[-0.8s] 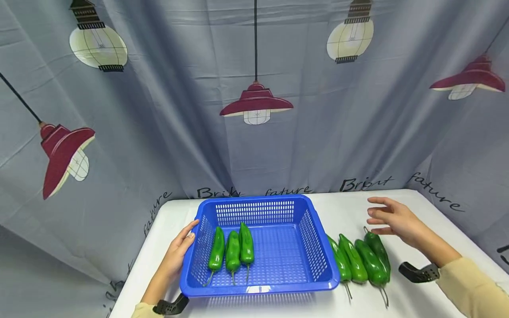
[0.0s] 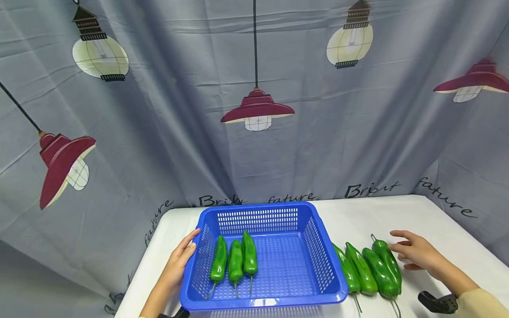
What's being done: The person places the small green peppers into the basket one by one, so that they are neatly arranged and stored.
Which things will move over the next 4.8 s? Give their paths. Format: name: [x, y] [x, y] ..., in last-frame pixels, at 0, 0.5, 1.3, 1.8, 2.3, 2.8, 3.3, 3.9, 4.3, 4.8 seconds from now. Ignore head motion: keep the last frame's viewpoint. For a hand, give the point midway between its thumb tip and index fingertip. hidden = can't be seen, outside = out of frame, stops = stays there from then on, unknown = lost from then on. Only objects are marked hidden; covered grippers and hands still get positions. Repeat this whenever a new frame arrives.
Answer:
green pepper: [388, 261] [388, 261] [385, 258] [383, 255] [384, 254] [388, 255] [386, 241] [342, 218] [299, 221] [278, 226]
right hand: [397, 241] [394, 244] [385, 241] [383, 241] [385, 241] [389, 237] [386, 222] [342, 199] [301, 202] [281, 209]

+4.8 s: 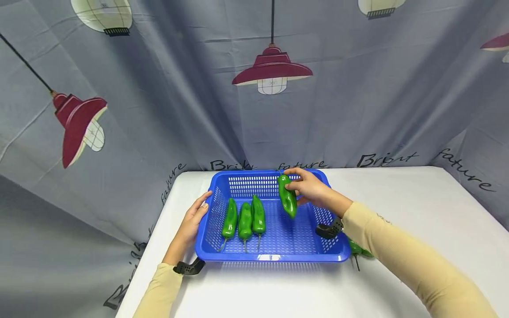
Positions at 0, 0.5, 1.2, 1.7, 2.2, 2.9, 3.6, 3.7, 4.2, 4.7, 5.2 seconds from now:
green pepper: [287, 196] [281, 208] [273, 224] stops

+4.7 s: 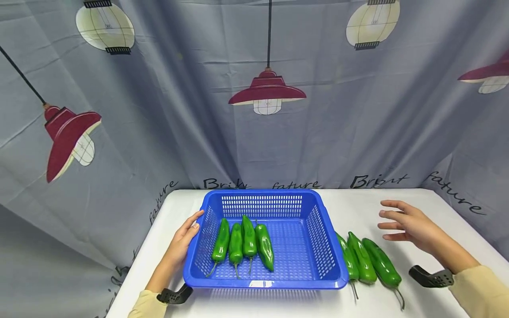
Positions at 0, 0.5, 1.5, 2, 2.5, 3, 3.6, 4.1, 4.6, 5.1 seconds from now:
green pepper: [382, 263] [382, 263] [382, 263] [382, 263] [385, 270] [386, 270] [387, 270] [388, 268] [391, 255] [375, 223]
right hand: [385, 209] [396, 230] [391, 238] [384, 240] [378, 246] [376, 246] [378, 246] [382, 244] [383, 233] [364, 201]

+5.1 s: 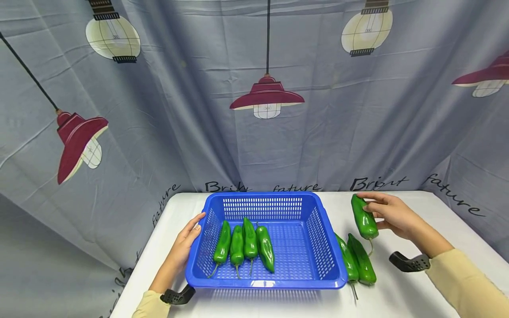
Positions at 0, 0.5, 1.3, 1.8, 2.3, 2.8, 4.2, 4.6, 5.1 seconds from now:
green pepper: [364, 217] [321, 205] [287, 223] [281, 232] [278, 236] stops
right hand: [362, 203] [323, 191] [288, 210] [282, 219] [278, 224] [277, 228] [351, 197] [384, 218] [381, 235]

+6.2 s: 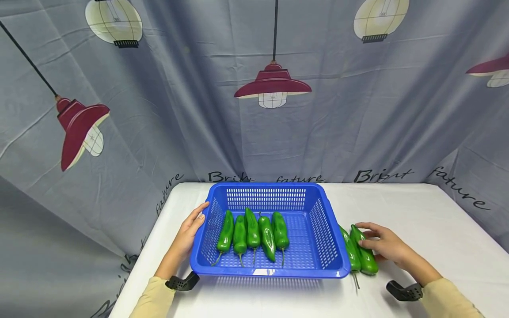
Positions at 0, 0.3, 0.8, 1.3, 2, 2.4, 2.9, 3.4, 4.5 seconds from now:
green pepper: [364, 251] [365, 251] [364, 249] [366, 241] [338, 198] [305, 203] [296, 213] [293, 219] [293, 228]
right hand: [363, 234] [361, 236] [362, 236] [367, 227] [340, 183] [306, 190] [296, 201] [294, 208] [296, 217]

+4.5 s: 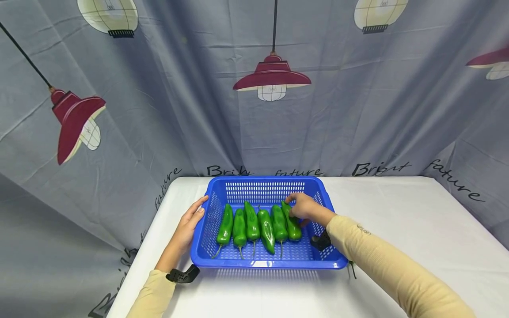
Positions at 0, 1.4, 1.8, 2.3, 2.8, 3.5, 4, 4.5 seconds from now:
right hand: [295, 210] [369, 215] [372, 225] [360, 226] [346, 229] stops

